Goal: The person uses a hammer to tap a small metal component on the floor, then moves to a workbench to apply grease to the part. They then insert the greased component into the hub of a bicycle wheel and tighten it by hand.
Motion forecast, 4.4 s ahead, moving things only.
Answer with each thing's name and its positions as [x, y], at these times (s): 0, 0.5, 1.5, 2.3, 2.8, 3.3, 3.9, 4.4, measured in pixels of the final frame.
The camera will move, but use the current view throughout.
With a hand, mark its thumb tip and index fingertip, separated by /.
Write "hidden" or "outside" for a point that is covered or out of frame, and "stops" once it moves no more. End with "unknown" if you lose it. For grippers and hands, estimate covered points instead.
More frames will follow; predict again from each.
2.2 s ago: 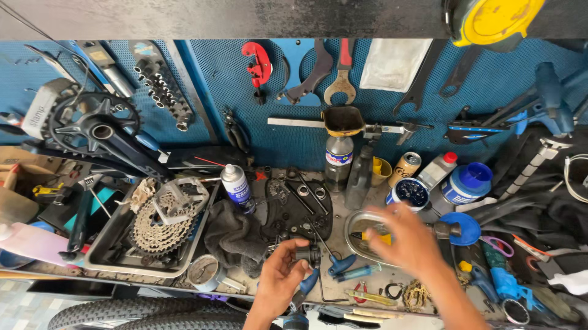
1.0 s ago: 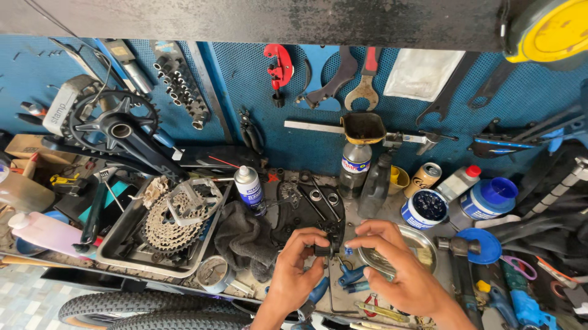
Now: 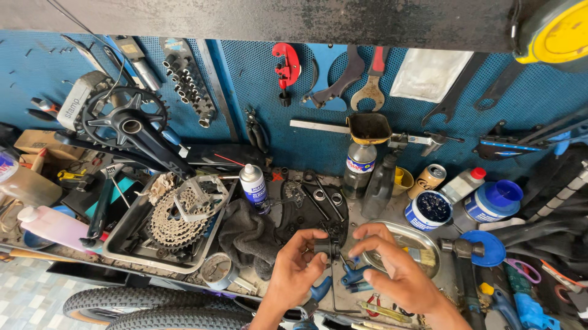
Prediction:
black freehub body: [324, 248] [329, 253] [332, 256] [335, 254] [328, 250] [331, 257] [333, 262] [335, 262]
left hand: [324, 258]/[324, 235] [326, 248]/[330, 246] [321, 237]/[331, 263] [323, 238]/[331, 262] [314, 237]/[330, 257] [314, 257]/[328, 244] [330, 273]/[333, 250] [328, 271]/[334, 249]
right hand: [365, 279]/[350, 256] [360, 276]/[345, 247] [366, 293]/[349, 266] [362, 289]/[348, 247] [371, 291]/[355, 261] [385, 288]/[361, 252] [367, 294]/[354, 258] [367, 290]/[354, 270]

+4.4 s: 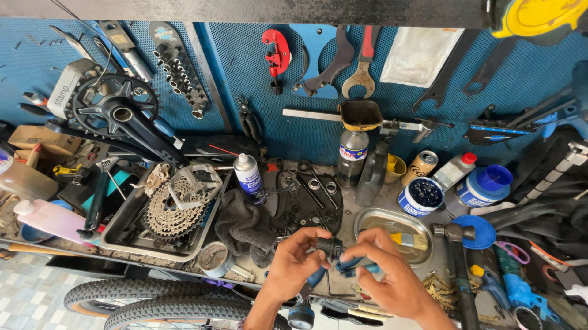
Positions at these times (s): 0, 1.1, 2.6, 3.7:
black freehub body: [329, 248] [321, 243] [323, 241] [328, 236]
left hand: [323, 257]/[328, 235] [313, 246]/[318, 228] [313, 220]/[318, 245] [320, 245]/[319, 227]
right hand: [360, 273]/[347, 255] [362, 295]/[335, 250] [365, 261]/[335, 242] [346, 302]/[347, 243]

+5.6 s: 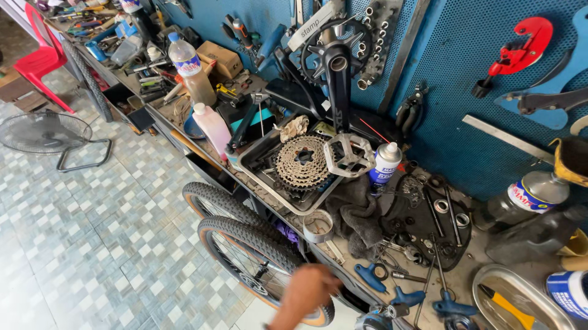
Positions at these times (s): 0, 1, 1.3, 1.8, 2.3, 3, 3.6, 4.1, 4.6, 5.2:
tan-wall bicycle wheel: [260, 270] [197, 327] outside outside hidden outside outside outside [180, 314] [174, 322]
left hand: [338, 289]/[338, 284] [181, 312]/[198, 303] [4, 315]/[52, 295] unknown

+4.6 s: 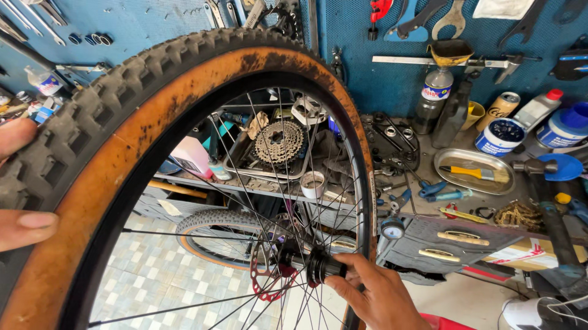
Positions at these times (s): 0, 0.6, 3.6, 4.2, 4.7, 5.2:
black freehub body: [332, 269] [329, 270] [331, 271] [320, 273] [322, 270] [309, 266]
tan-wall bicycle wheel: [255, 258] [256, 259] [264, 246] [263, 273] [264, 269] [251, 277]
small axle end cap: hidden hidden [375, 165] [337, 280] [335, 279] [318, 277]
left hand: [54, 215]/[72, 163] [49, 233]/[38, 150] [84, 242]/[82, 212] [226, 258]/[233, 246] [249, 263]/[259, 257] outside
right hand: [334, 283]/[339, 257] [331, 280]/[350, 276] [374, 175]/[373, 165] [338, 295]/[335, 274] [334, 293]/[339, 273] [309, 286]/[312, 262]

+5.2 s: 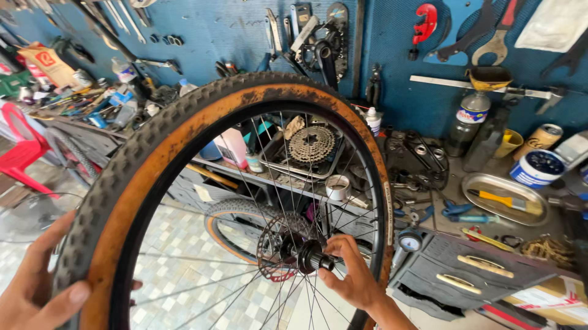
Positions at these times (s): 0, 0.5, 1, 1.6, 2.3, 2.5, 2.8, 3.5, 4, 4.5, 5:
black freehub body: [321, 260] [283, 258] [268, 282] [281, 284] [283, 286] [276, 293] [271, 317] [274, 295] [280, 297] [286, 304] [297, 298]
tan-wall bicycle wheel: [271, 246] [249, 266] [250, 284] [242, 285] [242, 285] [236, 295] [234, 309] [261, 293] [263, 293] [268, 297] [270, 289]
small axle end cap: [329, 265] [285, 263] [263, 292] [276, 290] hidden hidden hidden hidden hidden hidden hidden
left hand: [87, 284]/[75, 217] [88, 264]/[57, 239] [262, 305]/[253, 273] [280, 301]/[272, 277] [291, 324]/[256, 284] [290, 324]/[248, 294] outside/[239, 323] [279, 323]/[246, 293] [278, 323]/[257, 303] outside/[261, 302] [291, 315]/[272, 297]
right hand: [320, 270]/[326, 251] [277, 279]/[278, 257] [269, 314]/[262, 283] [282, 300]/[278, 287] [284, 304]/[286, 266] [281, 312]/[282, 278] outside/[276, 301] [266, 318]/[279, 286] [271, 316]/[283, 285] [273, 329]/[282, 287] [291, 321]/[293, 306]

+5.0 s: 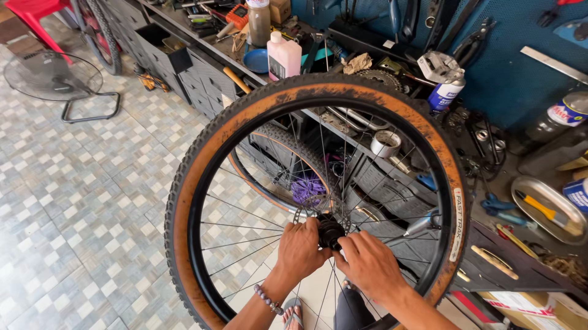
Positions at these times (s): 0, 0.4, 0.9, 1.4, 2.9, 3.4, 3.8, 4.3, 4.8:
black freehub body: [332, 237] [341, 235] [338, 235] [332, 236] [328, 224] [328, 228] [336, 236] [376, 238] [401, 250]
tan-wall bicycle wheel: [319, 220] [326, 218] [323, 217] [303, 209] [309, 201] [318, 209] [336, 216] [358, 205] [374, 204]
small axle end cap: hidden hidden hidden [336, 246] [332, 232] [329, 236] [335, 242] hidden hidden
left hand: [330, 250]/[316, 228] [334, 250]/[325, 227] [334, 246]/[323, 227] [322, 244]/[312, 224] [296, 195]/[306, 199] [297, 243]/[286, 227] [336, 250]/[334, 216] [371, 257]/[383, 231] [392, 265]/[410, 237]
right hand: [336, 255]/[343, 244] [341, 254]/[354, 250] [337, 247]/[355, 246] [321, 253]/[337, 224] [322, 240]/[337, 219] [319, 244]/[334, 225] [343, 254]/[364, 225] [374, 257]/[397, 253] [398, 267]/[419, 262]

